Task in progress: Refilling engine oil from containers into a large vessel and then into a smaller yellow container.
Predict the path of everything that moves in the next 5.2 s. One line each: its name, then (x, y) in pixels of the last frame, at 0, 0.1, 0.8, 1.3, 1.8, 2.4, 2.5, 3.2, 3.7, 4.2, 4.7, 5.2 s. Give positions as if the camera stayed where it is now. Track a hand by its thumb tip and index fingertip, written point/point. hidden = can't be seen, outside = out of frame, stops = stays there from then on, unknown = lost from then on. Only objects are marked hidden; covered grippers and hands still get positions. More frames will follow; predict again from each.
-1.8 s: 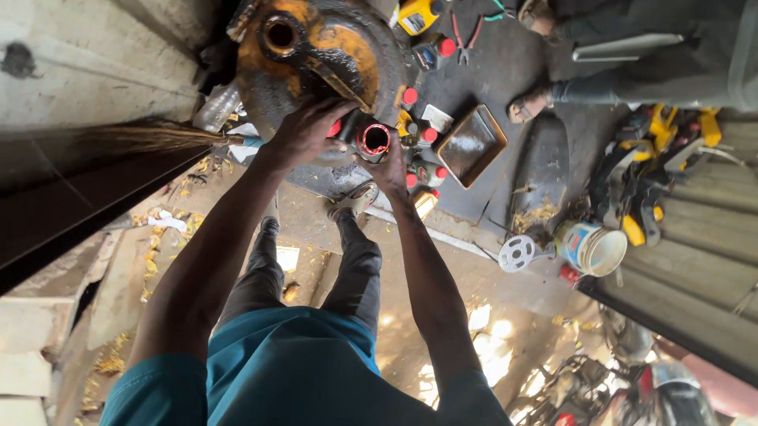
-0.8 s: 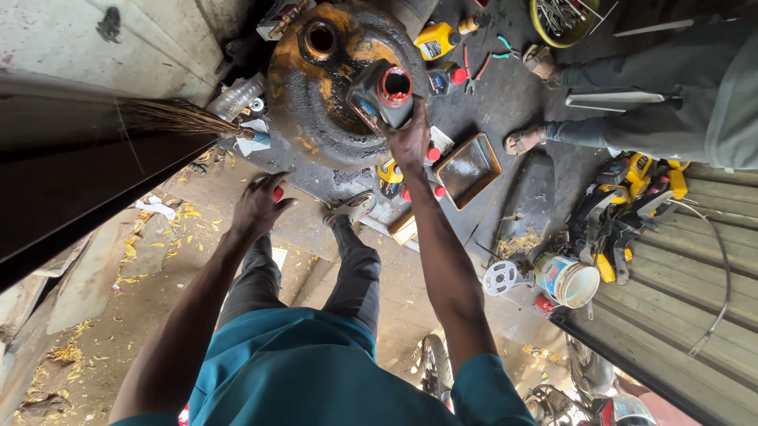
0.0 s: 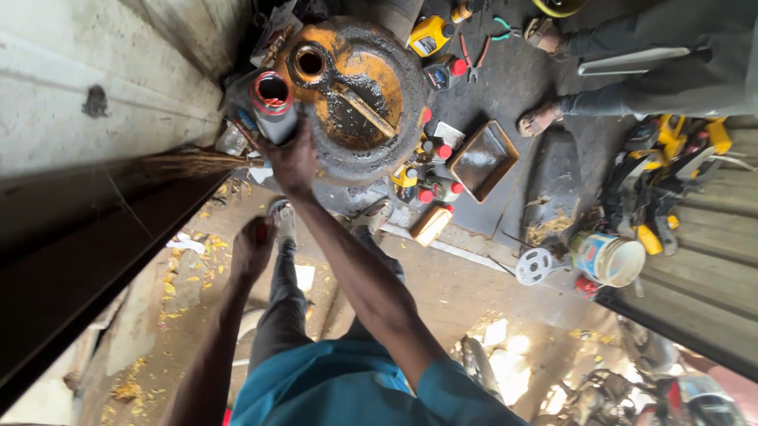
dark grey Motul oil bottle: (261, 106) (251, 100) (231, 69) (221, 49) (224, 47) (232, 52) (230, 52) (229, 61) (226, 70) (224, 75) (222, 85) (217, 94)
red bottle cap: (261, 234) (251, 245) (230, 273) (215, 293) (215, 283) hidden hidden hidden hidden hidden hidden (227, 271)
left hand: (276, 223)/(269, 222) (267, 238)/(261, 236) (242, 288)/(240, 288) (222, 281)/(221, 284) (223, 273)/(223, 278) (229, 271)/(229, 276) (230, 270)/(230, 275) (233, 267)/(233, 271) (235, 267)/(236, 268) (238, 264)/(238, 265) stops
right hand: (258, 136)/(289, 119) (246, 126)/(280, 108) (217, 88)/(255, 92) (207, 65)/(252, 73) (210, 57)/(255, 70) (223, 59)/(264, 73) (223, 59)/(261, 74) (229, 67)/(264, 76) (229, 77)/(265, 84) (230, 80)/(259, 82) (231, 90)/(260, 89) (227, 98)/(250, 101)

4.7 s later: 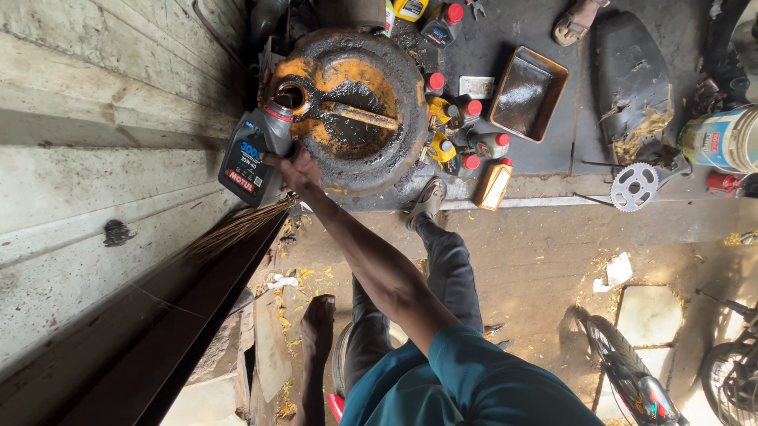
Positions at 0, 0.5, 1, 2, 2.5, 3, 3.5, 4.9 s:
dark grey Motul oil bottle: (255, 155) (254, 165) (254, 169) (253, 174) stops
red bottle cap: hidden (322, 310) (310, 294) (282, 259) (279, 258) (278, 261) stops
left hand: (331, 300)/(330, 299) (332, 297)/(331, 296) (326, 292)/(326, 290) (270, 237)/(258, 223) (264, 239)/(255, 225) (262, 241)/(255, 226) stops
right hand: (263, 156)/(286, 142) (262, 166)/(282, 157) (264, 167)/(282, 160) stops

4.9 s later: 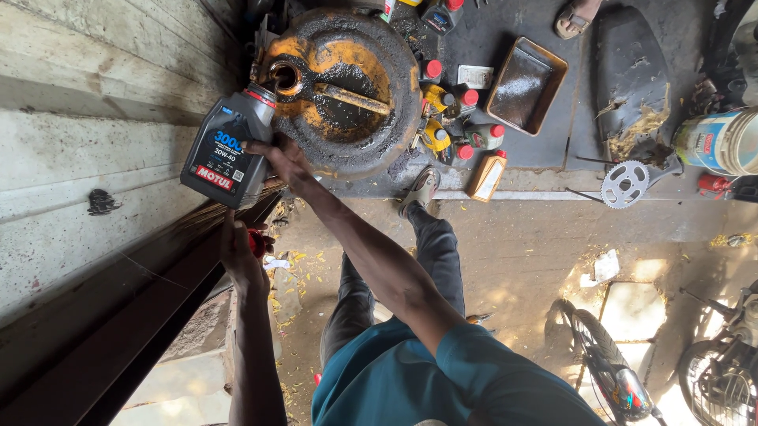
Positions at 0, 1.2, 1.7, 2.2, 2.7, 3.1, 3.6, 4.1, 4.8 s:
red bottle cap: (256, 243) (259, 243) (259, 243) (260, 243) (262, 241) (264, 241) (265, 239) (264, 236) (267, 231)
left hand: (239, 223)/(232, 206) (243, 223)/(234, 207) (244, 223)/(234, 207) (246, 223)/(236, 206) (247, 222)/(236, 204) (249, 220)/(238, 203) (249, 219)/(238, 201) (251, 215)/(239, 198) (255, 211)/(241, 193)
right hand: (246, 145)/(263, 136) (250, 145)/(263, 136) (249, 144)/(263, 135) (251, 145)/(264, 139) (251, 143)/(265, 138) (253, 144)/(265, 138) (254, 139)/(268, 135) (255, 137)/(270, 137) (263, 130)/(274, 135)

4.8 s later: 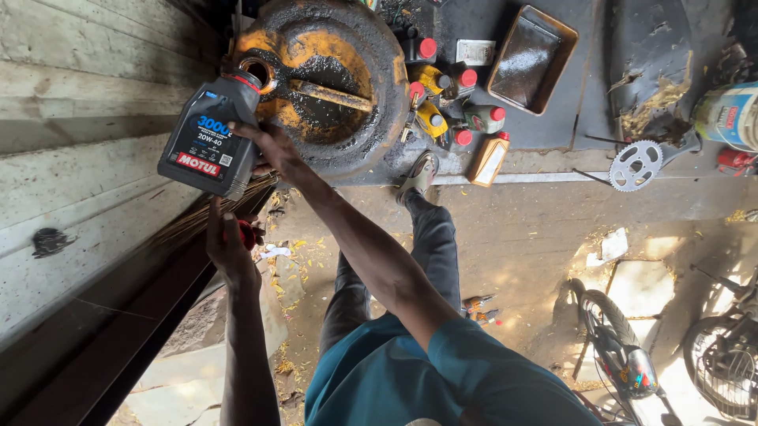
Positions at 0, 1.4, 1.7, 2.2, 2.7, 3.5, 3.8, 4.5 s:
dark grey Motul oil bottle: (211, 137) (208, 120) (205, 109) (208, 96) (211, 79) (211, 58) (217, 55) (224, 56)
red bottle cap: (245, 234) (208, 203) (198, 164) (195, 134) hidden hidden hidden hidden
left hand: (230, 214)/(216, 195) (215, 182)/(199, 166) (221, 139)/(149, 128) (227, 120)/(153, 91) (232, 108)/(168, 73) (246, 106)/(175, 53) (253, 103)/(183, 47) (250, 101)/(191, 39)
right hand: (235, 126)/(252, 127) (247, 108)/(236, 132) (249, 103)/(230, 127) (255, 96)/(224, 118) (289, 101)/(269, 112) (245, 72)/(209, 36) (249, 90)/(220, 59) (264, 94)/(226, 52)

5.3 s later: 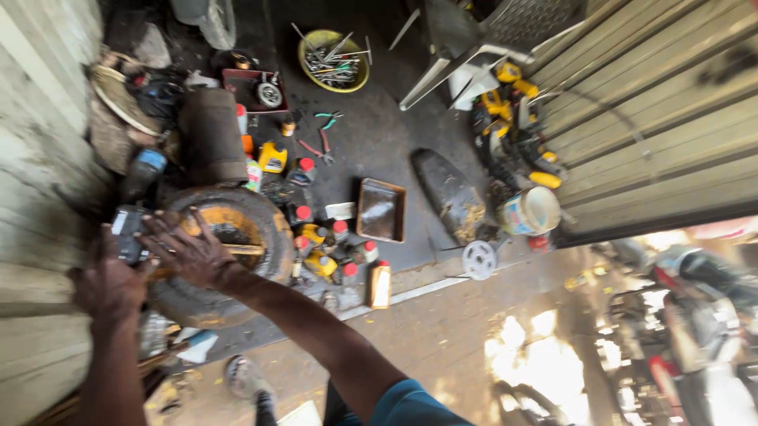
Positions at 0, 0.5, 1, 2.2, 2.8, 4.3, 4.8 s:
dark grey Motul oil bottle: (133, 234) (104, 230) (130, 226) (130, 229) (122, 229) (119, 218) (118, 222)
left hand: (156, 263)/(103, 226) (127, 263)/(79, 228) (150, 254)/(103, 217) (152, 251)/(104, 216) (144, 259)/(96, 219) (132, 246)/(87, 205) (129, 249)/(85, 208)
right hand: (172, 262)/(135, 233) (127, 269)/(95, 238) (140, 269)/(117, 233) (148, 279)/(116, 228) (170, 239)/(120, 215) (178, 219)/(140, 202) (165, 215)/(125, 221)

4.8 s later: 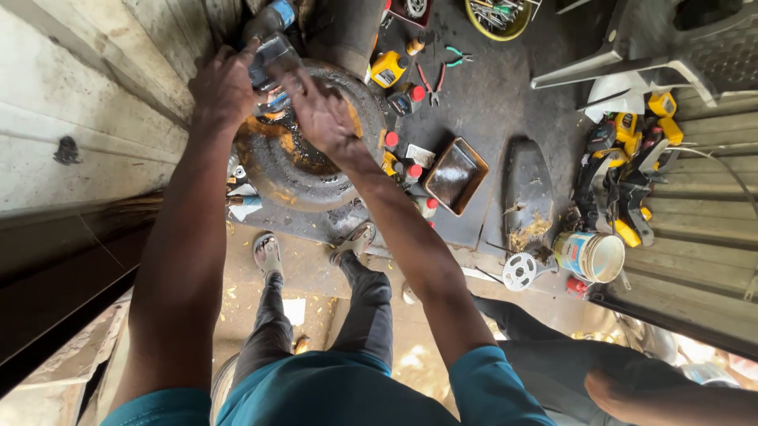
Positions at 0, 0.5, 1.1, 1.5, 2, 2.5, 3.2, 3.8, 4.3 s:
left hand: (269, 101)/(252, 37) (270, 104)/(252, 38) (277, 104)/(259, 41) (272, 107)/(257, 44) (272, 108)/(246, 44) (275, 110)/(247, 54) (277, 107)/(247, 56) (265, 105)/(235, 48) (256, 102)/(228, 59)
right hand: (317, 85)/(280, 71) (326, 86)/(296, 56) (308, 103)/(270, 71) (305, 93)/(287, 56) (327, 93)/(286, 60) (303, 85)/(289, 49) (307, 107)/(293, 72) (332, 176)/(340, 146) (323, 202)/(330, 174)

